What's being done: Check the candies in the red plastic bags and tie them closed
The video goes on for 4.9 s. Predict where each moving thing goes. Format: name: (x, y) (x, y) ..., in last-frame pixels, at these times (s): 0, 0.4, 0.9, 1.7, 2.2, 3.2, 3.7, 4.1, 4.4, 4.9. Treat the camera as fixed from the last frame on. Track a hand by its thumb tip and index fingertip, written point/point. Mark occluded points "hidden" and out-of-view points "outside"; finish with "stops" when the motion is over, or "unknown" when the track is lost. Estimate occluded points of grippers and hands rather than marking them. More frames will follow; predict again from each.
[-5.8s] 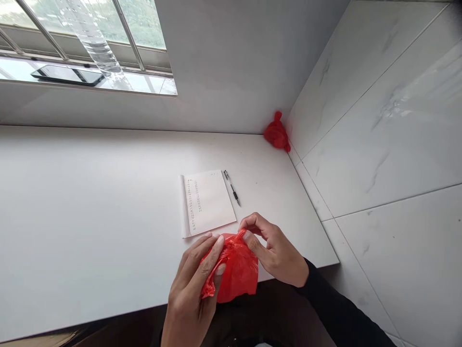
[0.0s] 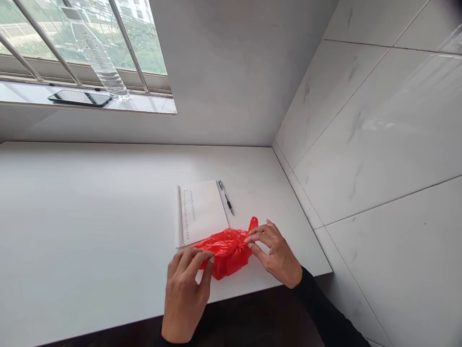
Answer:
red plastic bag of candies: (227, 251) (228, 250) (228, 251) (212, 258) (210, 260) (209, 264) (204, 267) (214, 258) (212, 260) (200, 263)
left hand: (212, 261)/(214, 258) (200, 254)/(202, 253) (211, 260)/(214, 259) (193, 267)/(196, 264) (199, 272)/(204, 268) (190, 265)/(195, 251) (172, 238)/(183, 244) (211, 270)/(214, 266) (198, 271)/(202, 270) (183, 276)/(186, 271)
right hand: (251, 244)/(246, 245) (258, 234)/(253, 234) (260, 235)/(255, 237) (234, 249)/(233, 250) (228, 254)/(227, 252) (228, 253)/(230, 259) (220, 263)/(222, 254) (218, 266)/(218, 260) (224, 256)/(223, 260) (217, 259)/(212, 253)

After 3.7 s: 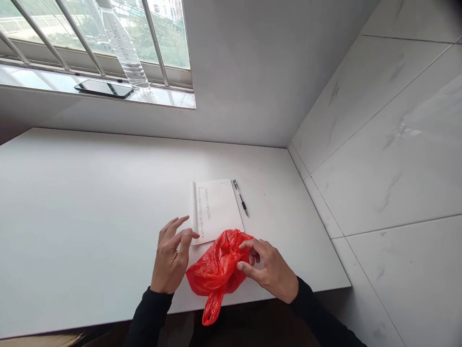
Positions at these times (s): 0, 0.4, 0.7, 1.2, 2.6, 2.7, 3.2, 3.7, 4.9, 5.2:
red plastic bag of candies: (219, 266) (230, 258) (228, 260) (216, 262) (224, 271) stops
black and clear pen: (241, 198) (241, 198) (241, 198) (241, 198) (237, 199) (236, 199) (240, 216) stops
left hand: (191, 234)/(200, 241) (230, 271)/(233, 268) (218, 272)/(222, 271) (205, 276)/(206, 271) (184, 188)/(188, 185) (185, 188)/(189, 185) (187, 188)/(191, 185) stops
right hand: (238, 265)/(239, 255) (236, 267)/(235, 262) (242, 258)/(242, 262) (236, 261)/(231, 253) (232, 209)/(234, 210) (230, 209)/(233, 212) (221, 219)/(215, 216) stops

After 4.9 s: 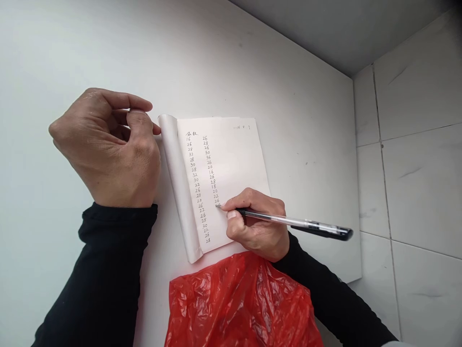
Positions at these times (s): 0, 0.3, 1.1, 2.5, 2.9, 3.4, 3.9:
black and clear pen: (287, 221) (288, 220) (288, 220) (295, 215) (310, 183) (362, 226) (362, 226)
left hand: (139, 121)/(156, 110) (139, 119)/(156, 109) (141, 121)/(157, 110) (140, 120)/(156, 108) (131, 115)/(143, 104) unknown
right hand: (236, 214)/(224, 215) (238, 214)/(226, 215) (239, 215)/(226, 218) (241, 211)/(233, 214) (286, 183)/(309, 211) unknown

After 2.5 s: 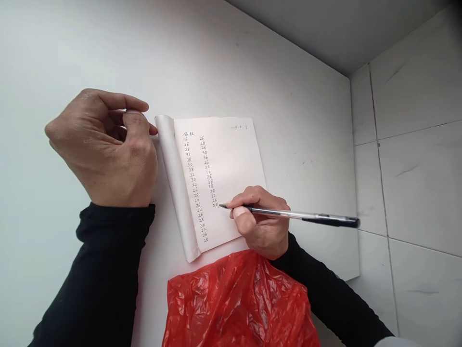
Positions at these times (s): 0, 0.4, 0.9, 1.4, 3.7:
red plastic bag of candies: (237, 304) (237, 304) (237, 304) (237, 304) outside
black and clear pen: (290, 214) (299, 179) (311, 198) stops
left hand: (137, 121)/(153, 109) (128, 116)/(140, 106) unknown
right hand: (237, 210)/(229, 214) (283, 183)/(306, 210) unknown

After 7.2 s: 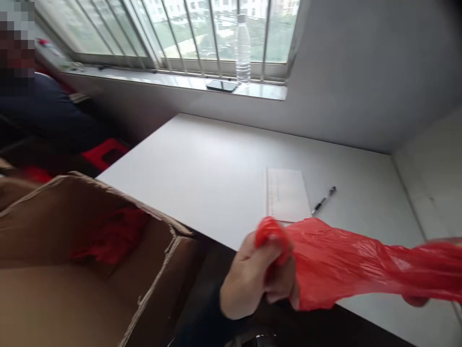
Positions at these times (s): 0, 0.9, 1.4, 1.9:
red plastic bag of candies: (336, 265) (284, 260) (275, 266) (279, 278)
left hand: (282, 239)/(282, 266) (304, 273)/(317, 291) (262, 243)/(276, 232) (266, 246)/(272, 239)
right hand: (431, 293)/(411, 256) (326, 300)/(310, 275) (275, 244)/(265, 243) (274, 250)/(262, 252)

